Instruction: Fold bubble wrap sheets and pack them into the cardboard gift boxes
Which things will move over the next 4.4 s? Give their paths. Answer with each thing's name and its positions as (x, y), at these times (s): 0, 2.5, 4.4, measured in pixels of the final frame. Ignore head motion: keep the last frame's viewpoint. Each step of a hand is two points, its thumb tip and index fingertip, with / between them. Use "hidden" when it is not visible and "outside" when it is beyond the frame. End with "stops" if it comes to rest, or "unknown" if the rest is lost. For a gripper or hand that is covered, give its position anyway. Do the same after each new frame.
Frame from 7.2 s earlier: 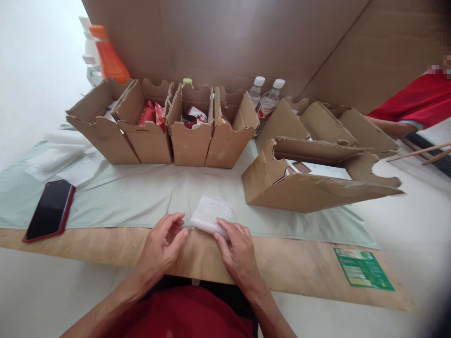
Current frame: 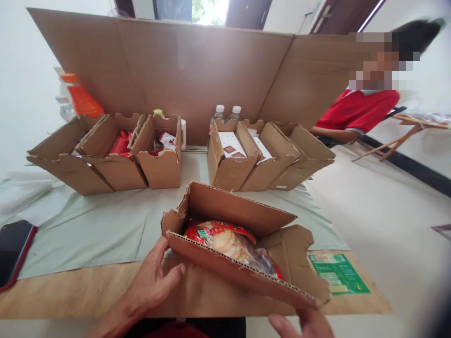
cardboard box with cracker bag: (236, 249) (238, 185) (238, 185)
bubble wrap sheet: hidden (96, 238) (177, 272)
left hand: (181, 261)/(183, 236) (66, 243)/(80, 232) unknown
right hand: (265, 299)/(272, 269) (154, 259)/(159, 225) (240, 256)/(237, 251)

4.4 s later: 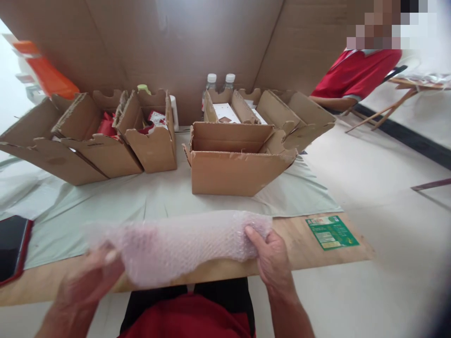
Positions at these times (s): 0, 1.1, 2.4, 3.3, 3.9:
bubble wrap sheet: (183, 246) (199, 222) (179, 254) (168, 218) (168, 216)
right hand: (243, 224)/(240, 222) (256, 220)/(254, 214) (194, 308)/(187, 295) (190, 249)/(176, 248) (184, 245)/(174, 241)

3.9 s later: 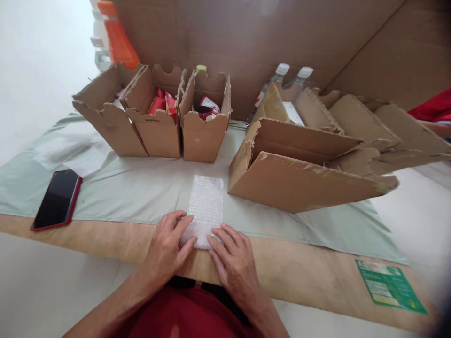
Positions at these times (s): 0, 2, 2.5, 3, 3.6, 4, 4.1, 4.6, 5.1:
cardboard box with cracker bag: (300, 169) (300, 169) (312, 179) (317, 168) (303, 185) (305, 185) (299, 204) (231, 176) (237, 170)
bubble wrap sheet: (204, 212) (265, 271) (380, 147) (275, 152) (258, 166) (243, 166) (236, 185) (207, 189) (220, 186)
left hand: (189, 235)/(194, 220) (239, 206)/(252, 175) (254, 185)/(274, 186) (254, 183)/(269, 161) (248, 197)/(239, 175) (236, 208)/(220, 178) (238, 226)/(220, 190) (222, 260)/(209, 220) (237, 261)/(238, 222)
right hand: (217, 248)/(208, 241) (291, 281)/(276, 269) (388, 146)/(359, 150) (298, 160)/(281, 150) (325, 212)/(326, 199) (327, 221)/(326, 202) (325, 230)/(321, 209) (273, 167)/(276, 150) (277, 158)/(265, 146)

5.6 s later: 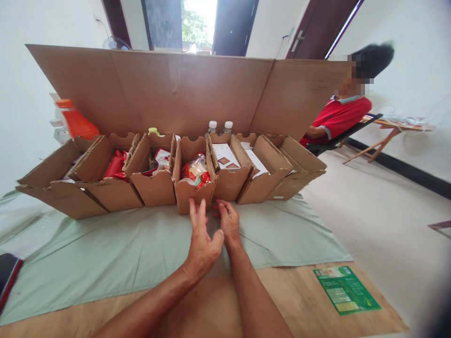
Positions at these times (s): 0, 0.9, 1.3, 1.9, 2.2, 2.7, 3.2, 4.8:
cardboard box with cracker bag: (194, 176) (191, 156) stops
cardboard box with maroon and white packets: (154, 169) (154, 170) (161, 218) (196, 243) (216, 210) (224, 203) (221, 207) (225, 199)
left hand: (219, 231)/(205, 200) (119, 284)/(124, 266) (101, 293)/(104, 271) (153, 266)/(146, 232) (179, 249)/(167, 217) (183, 245)/(173, 216) (181, 218)/(186, 204) (17, 211)/(19, 200)
right hand: (220, 201)/(214, 201) (165, 178)/(160, 172) (186, 246)/(181, 248) (218, 290)/(227, 250) (238, 235)/(238, 221) (243, 225)/(246, 209) (222, 197)/(213, 198) unknown

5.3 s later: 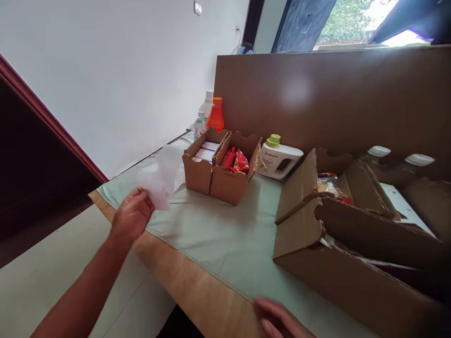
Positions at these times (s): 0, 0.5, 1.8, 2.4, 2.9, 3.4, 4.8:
bubble wrap sheet: (159, 180) (266, 335) (298, 337) (290, 331) outside outside (243, 276)
left hand: (150, 190)/(150, 192) (231, 296)/(249, 303) (259, 299)/(263, 299) (236, 285)/(233, 290) (232, 288)/(230, 294) (236, 254)/(238, 250) (223, 305)/(237, 300)

